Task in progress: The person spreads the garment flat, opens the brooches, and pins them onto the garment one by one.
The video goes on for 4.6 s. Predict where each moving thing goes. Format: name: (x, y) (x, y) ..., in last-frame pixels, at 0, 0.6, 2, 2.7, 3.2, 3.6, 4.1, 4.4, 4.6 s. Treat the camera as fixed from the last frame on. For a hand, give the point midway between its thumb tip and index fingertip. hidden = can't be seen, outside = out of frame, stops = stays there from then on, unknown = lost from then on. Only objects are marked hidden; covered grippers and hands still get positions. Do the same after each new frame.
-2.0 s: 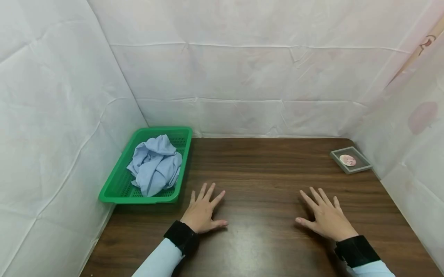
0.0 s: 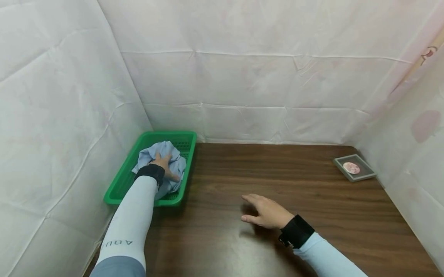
light blue shirt: (164, 167) (163, 168) (165, 168) (167, 167) (168, 165) (168, 162) (166, 154) (164, 148) (163, 138)
left hand: (173, 167) (174, 172) (170, 166) (166, 158) (163, 153) (163, 145) (159, 132) (157, 122) (158, 113)

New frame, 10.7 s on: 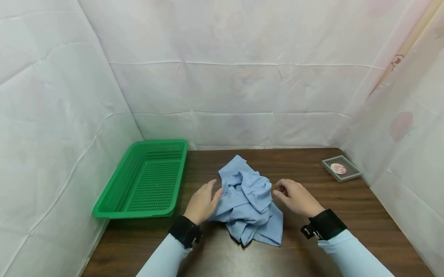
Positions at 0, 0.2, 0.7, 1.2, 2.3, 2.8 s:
left hand: (218, 186) (217, 194) (218, 215) (220, 217) (220, 220) (214, 216)
right hand: (274, 192) (268, 187) (259, 186) (257, 183) (247, 176) (256, 159)

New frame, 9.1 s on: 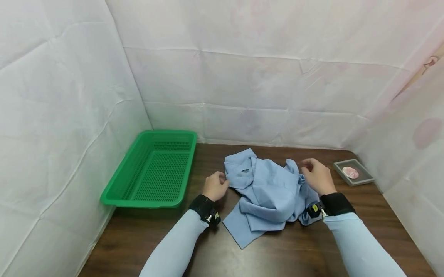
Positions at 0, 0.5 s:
right hand: (303, 166) (273, 164)

